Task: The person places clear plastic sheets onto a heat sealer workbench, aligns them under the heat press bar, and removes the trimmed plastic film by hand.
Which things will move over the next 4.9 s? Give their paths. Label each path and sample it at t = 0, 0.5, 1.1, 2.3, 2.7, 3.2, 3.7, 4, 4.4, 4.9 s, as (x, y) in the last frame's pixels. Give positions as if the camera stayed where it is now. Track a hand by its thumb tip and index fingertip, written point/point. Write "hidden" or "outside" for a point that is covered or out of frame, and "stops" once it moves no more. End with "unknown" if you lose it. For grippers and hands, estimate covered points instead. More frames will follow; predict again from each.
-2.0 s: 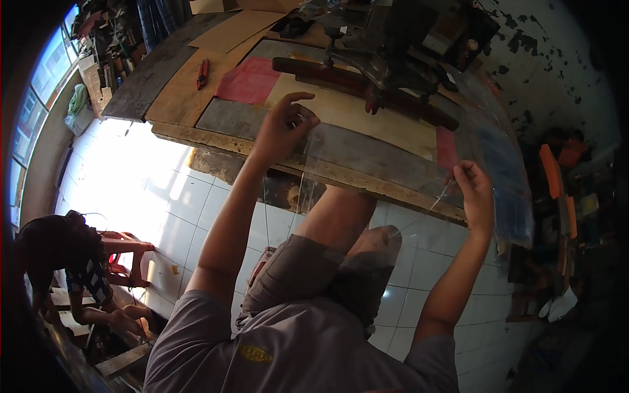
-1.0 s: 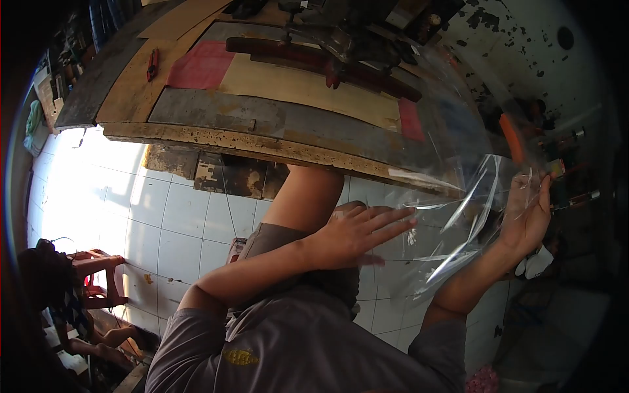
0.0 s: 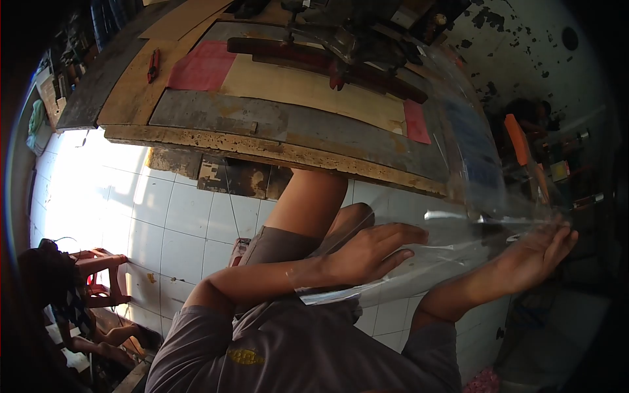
clear plastic sheet: (442, 246) (375, 236) (371, 244) (403, 263) (412, 258) (429, 202) (351, 167) (333, 166) (334, 163) (343, 170)
left hand: (408, 260)/(421, 239) (401, 227)/(395, 237) (389, 205)/(390, 220) (437, 239)/(445, 222) (437, 227)/(458, 200) (354, 191)/(365, 160) (286, 96)/(291, 84) (283, 97)/(282, 84) (286, 99)/(284, 88) (300, 112)/(300, 87)
right hand: (562, 241)/(569, 231) (433, 283)/(446, 220) (419, 259)/(436, 255) (445, 247)/(439, 212) (459, 210)/(455, 192) (527, 166)/(518, 163) (429, 119)/(419, 124) (398, 116)/(392, 120) (402, 117)/(393, 120) (392, 118)/(399, 91)

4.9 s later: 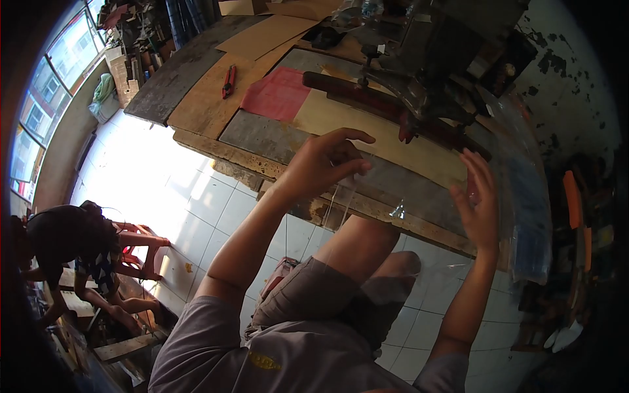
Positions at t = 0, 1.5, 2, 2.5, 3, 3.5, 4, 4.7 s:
clear plastic sheet: (395, 231) (375, 249) (385, 255) (401, 251) (402, 257) (395, 266) stops
left hand: (366, 167)/(369, 141) (293, 133)/(308, 128) (308, 131)/(321, 126) (308, 129)/(319, 125) (306, 155)/(318, 148) (302, 175)/(312, 172) (288, 168)/(300, 165) (290, 165)/(299, 161)
right hand: (452, 185)/(463, 157) (454, 261)/(465, 223) (454, 264)/(454, 230) (515, 243)/(509, 246) (512, 233)/(512, 244) (504, 241)/(519, 247) (507, 259)/(524, 254) (503, 254)/(513, 244)

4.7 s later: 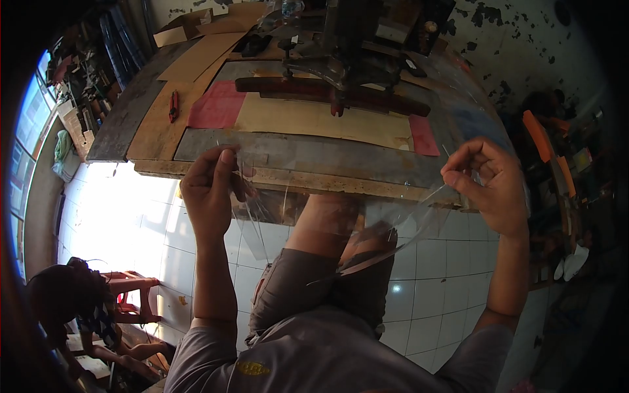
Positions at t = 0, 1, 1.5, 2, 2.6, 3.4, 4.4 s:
left hand: (225, 151)/(235, 148) (220, 155)/(230, 152) (226, 158)/(236, 155) (220, 156)/(230, 155) (221, 161)/(230, 157) (220, 171)/(229, 169) (219, 168)/(228, 166)
right hand: (448, 176)/(455, 164) (443, 206)/(436, 195) (428, 209)/(433, 204) (427, 218)/(429, 214) (421, 187)/(425, 193) (417, 208)/(427, 203) (420, 202)/(426, 202)

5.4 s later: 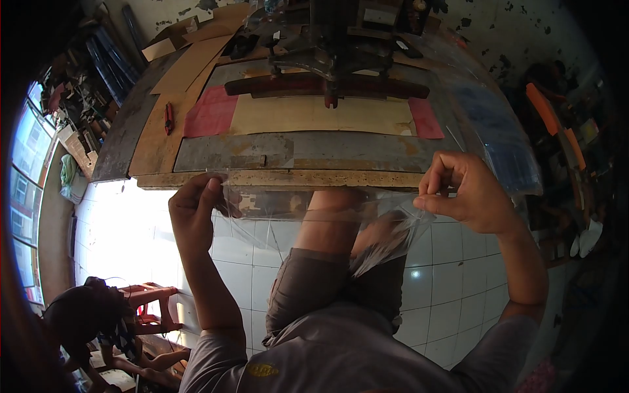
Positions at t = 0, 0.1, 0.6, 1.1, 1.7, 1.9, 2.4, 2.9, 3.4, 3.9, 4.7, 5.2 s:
clear plastic sheet: (326, 224) (327, 224) (333, 206) (340, 170) (341, 171) (343, 171) (340, 169) (338, 165) (334, 161) (335, 160) (338, 160) (344, 162)
left hand: (210, 180)/(220, 177) (211, 179)/(219, 178) (228, 150)/(236, 149) (273, 110)/(269, 110) (275, 109)/(274, 110) (274, 111)/(272, 109) (273, 108)/(272, 104) (273, 105)/(275, 101) (274, 104)/(274, 102) (271, 107)/(272, 105) (273, 105)/(274, 102) (272, 114)/(273, 106)
right hand: (418, 203)/(437, 195) (421, 202)/(439, 192) (436, 141)/(445, 137) (388, 112)/(391, 106) (386, 112)/(386, 110) (390, 116)/(386, 112) (393, 115)/(385, 106) (393, 109)/(386, 101) (393, 108)/(386, 100) (391, 109)/(384, 102) (394, 109)/(386, 101) (398, 111)/(397, 105)

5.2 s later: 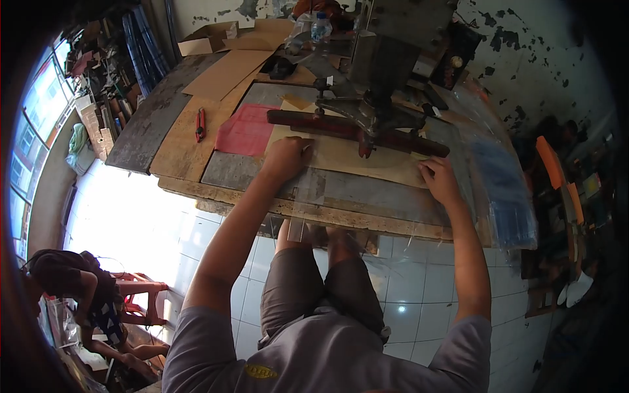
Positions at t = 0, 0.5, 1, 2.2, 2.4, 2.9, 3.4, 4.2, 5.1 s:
clear plastic sheet: (364, 204) (361, 197) (361, 197) (361, 197) (361, 197) (361, 197) (361, 197) (357, 197) (356, 243)
left hand: (310, 150)/(310, 142) (260, 216)/(251, 195) (266, 212)/(249, 196) (266, 207)/(249, 198) (266, 207)/(249, 198) unknown
right hand: (422, 167)/(421, 161) (459, 249)/(463, 229) (452, 246)/(464, 230) (452, 245)/(463, 230) (451, 245)/(463, 231) (452, 245)/(463, 230) (452, 245)/(463, 231) (431, 184)/(435, 181) (452, 258)/(449, 258)

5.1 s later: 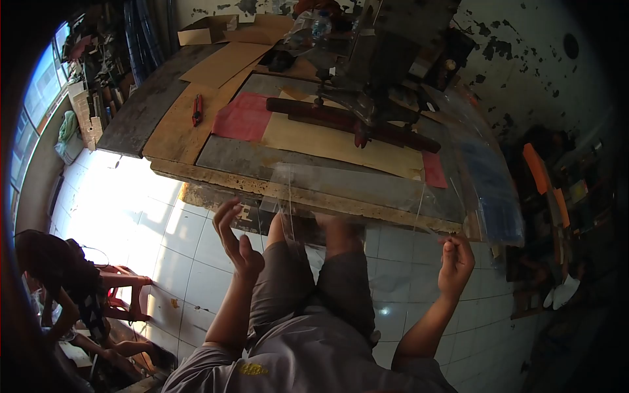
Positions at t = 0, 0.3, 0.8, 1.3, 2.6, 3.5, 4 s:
clear plastic sheet: (354, 226) (343, 250) (321, 248) (314, 245) (310, 247) (333, 264) (348, 269)
left hand: (243, 233)/(238, 207) (353, 258)/(341, 227) (344, 236)/(357, 230) (331, 251)/(347, 247) (302, 233)/(300, 224) (361, 254)/(373, 242) (370, 250)/(371, 240)
right hand: (447, 241)/(443, 242) (410, 251)/(410, 251) (366, 279)/(379, 251) (395, 280)/(366, 258) (387, 274)/(384, 272) (368, 276)/(382, 235) (370, 259)/(379, 236)

